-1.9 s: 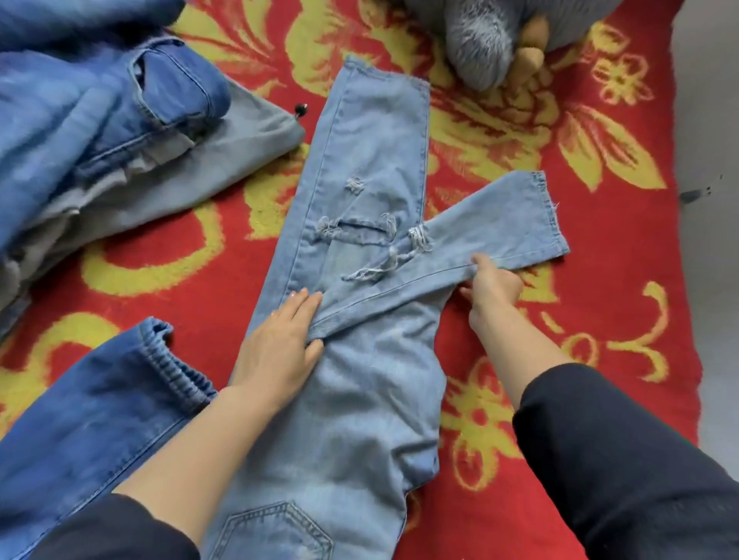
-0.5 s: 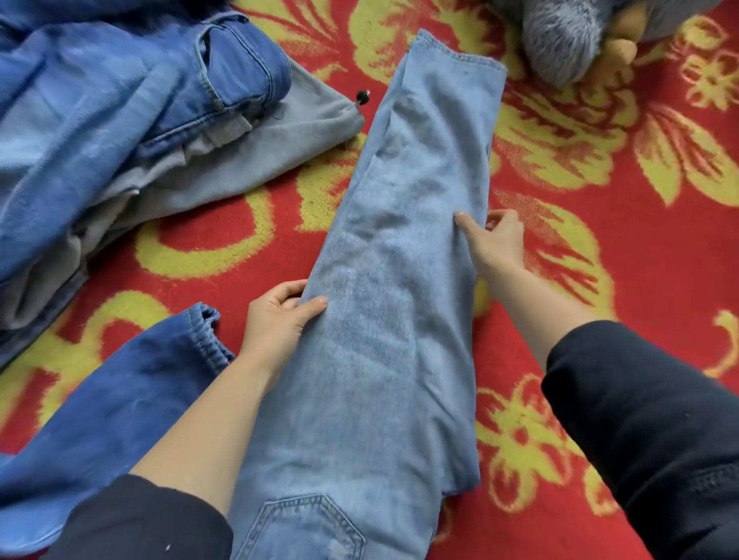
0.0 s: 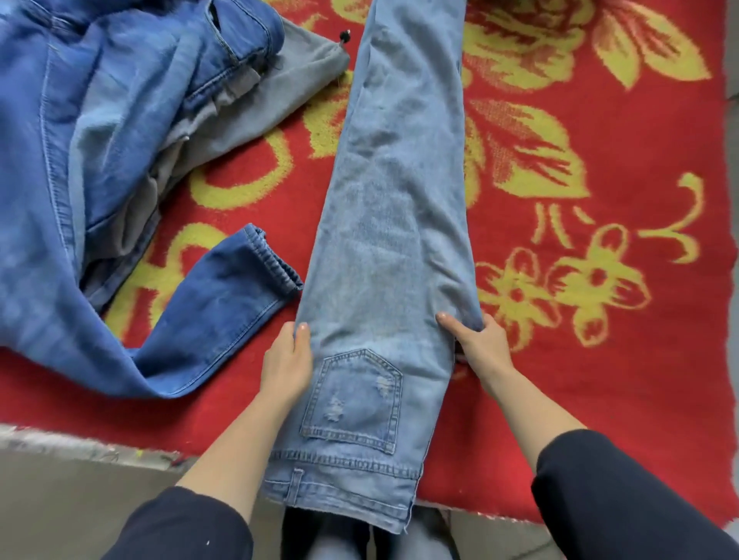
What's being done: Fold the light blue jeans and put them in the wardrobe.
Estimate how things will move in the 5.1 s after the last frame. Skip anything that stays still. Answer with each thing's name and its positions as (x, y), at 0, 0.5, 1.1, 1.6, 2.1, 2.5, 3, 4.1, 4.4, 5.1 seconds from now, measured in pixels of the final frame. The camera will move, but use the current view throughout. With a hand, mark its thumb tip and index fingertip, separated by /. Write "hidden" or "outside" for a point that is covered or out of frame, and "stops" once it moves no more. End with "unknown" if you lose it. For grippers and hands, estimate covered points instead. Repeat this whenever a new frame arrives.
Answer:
light blue ripped jeans: (390, 237) (386, 269) (400, 329) (418, 321) (416, 229) (410, 185) (405, 185) (427, 359) (427, 327) (410, 323)
left hand: (302, 324)/(307, 339) (296, 409)/(288, 437) outside/(346, 495) (337, 325)/(363, 342) (347, 129)/(361, 144) (366, 64)/(352, 66) (391, 279)/(385, 235) (401, 408)/(395, 422) (398, 290)/(389, 296) (395, 254)/(390, 232)
right hand: (436, 316)/(452, 316) (405, 436)/(410, 428) (446, 546)/(427, 511) (514, 357)/(480, 357) (485, 174)/(480, 174) (457, 118)/(479, 96) (411, 288)/(413, 242) (483, 410)/(475, 400) (474, 292)/(482, 297) (429, 277)/(435, 227)

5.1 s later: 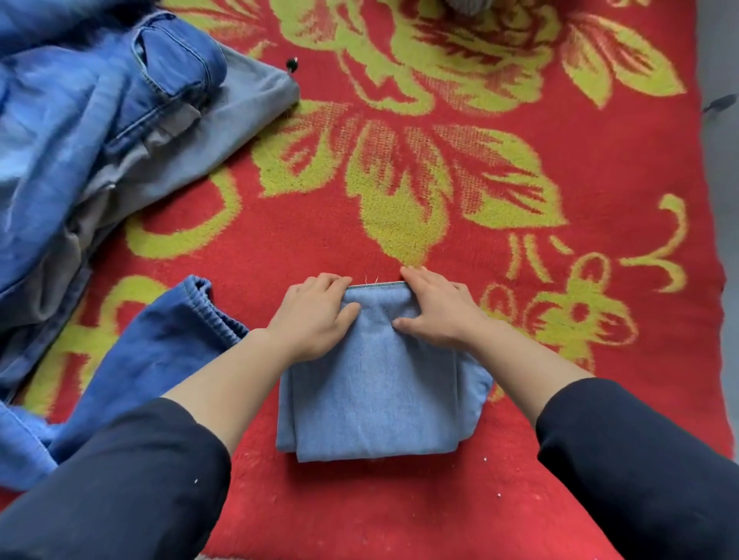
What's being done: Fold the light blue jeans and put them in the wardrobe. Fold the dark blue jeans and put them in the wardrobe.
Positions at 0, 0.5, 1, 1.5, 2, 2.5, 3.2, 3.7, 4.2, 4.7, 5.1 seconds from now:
light blue ripped jeans: (375, 375) (374, 435) outside hidden hidden hidden outside outside outside outside outside
left hand: (355, 300)/(350, 272) (345, 373)/(337, 352) outside unknown
right hand: (394, 322)/(400, 265) (416, 352)/(413, 345) outside unknown

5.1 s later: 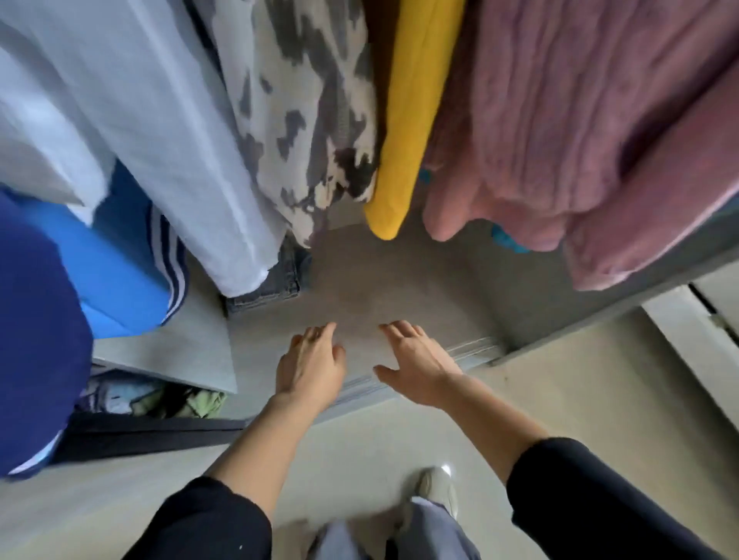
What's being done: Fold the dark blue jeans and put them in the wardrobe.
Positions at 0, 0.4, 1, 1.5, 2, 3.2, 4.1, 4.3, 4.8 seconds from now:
left hand: (335, 339)/(333, 318) (648, 366)/(626, 339) outside outside outside outside outside outside unknown
right hand: (374, 363)/(379, 319) outside unknown

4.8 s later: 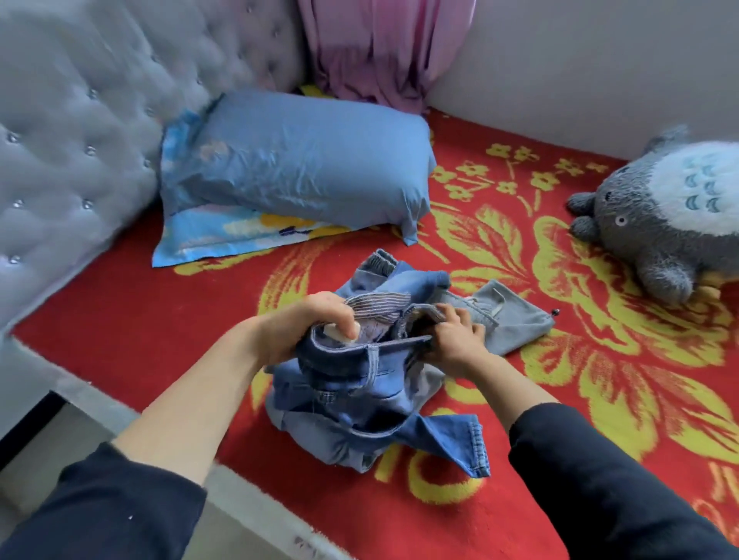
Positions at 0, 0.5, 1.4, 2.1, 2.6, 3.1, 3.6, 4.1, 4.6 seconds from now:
dark blue jeans: (369, 364) (402, 303) outside (707, 191) outside outside outside outside (708, 518)
left hand: (359, 334)/(334, 330) (318, 218)/(321, 204) unknown
right hand: (417, 353)/(417, 326) (588, 267)/(605, 258) unknown

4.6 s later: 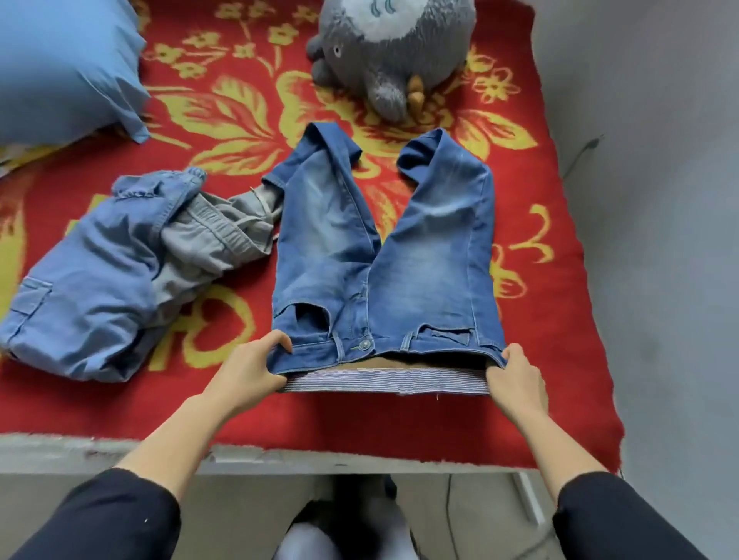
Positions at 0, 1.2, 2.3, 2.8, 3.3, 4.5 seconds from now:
dark blue jeans: (381, 271) (381, 341) (404, 326) (420, 284) (414, 297) (376, 288)
left hand: (275, 385)/(287, 356) (302, 459)/(297, 452) (431, 288)/(409, 249) (434, 244)/(406, 223) (431, 239)/(407, 220) (321, 295)/(318, 293)
right hand: (496, 372)/(499, 362) (426, 454)/(434, 452) (487, 269)/(492, 268) (448, 167)/(450, 176) (476, 162)/(491, 159) (373, 258)/(367, 258)

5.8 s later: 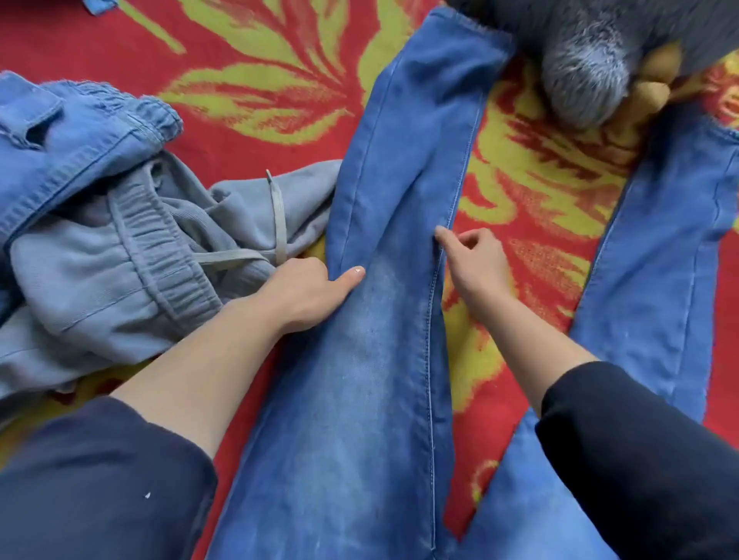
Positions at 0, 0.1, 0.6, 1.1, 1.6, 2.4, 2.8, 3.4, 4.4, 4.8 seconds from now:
dark blue jeans: (404, 381) (408, 396) (427, 482) (426, 531) outside (334, 505) (324, 506) (345, 480) (353, 387) (339, 412)
left hand: (360, 266)/(320, 302) (352, 271)/(331, 290) (341, 404)/(333, 353) outside outside outside outside (305, 529)/(292, 449) (287, 374)/(294, 383) (280, 420)/(269, 403)
right hand: (434, 229)/(447, 243) (402, 273)/(409, 281) (501, 424)/(517, 379) outside/(643, 554) outside outside/(326, 517) outside/(417, 534) (477, 408)/(475, 412) (376, 225)/(398, 180) (336, 407)/(342, 351)

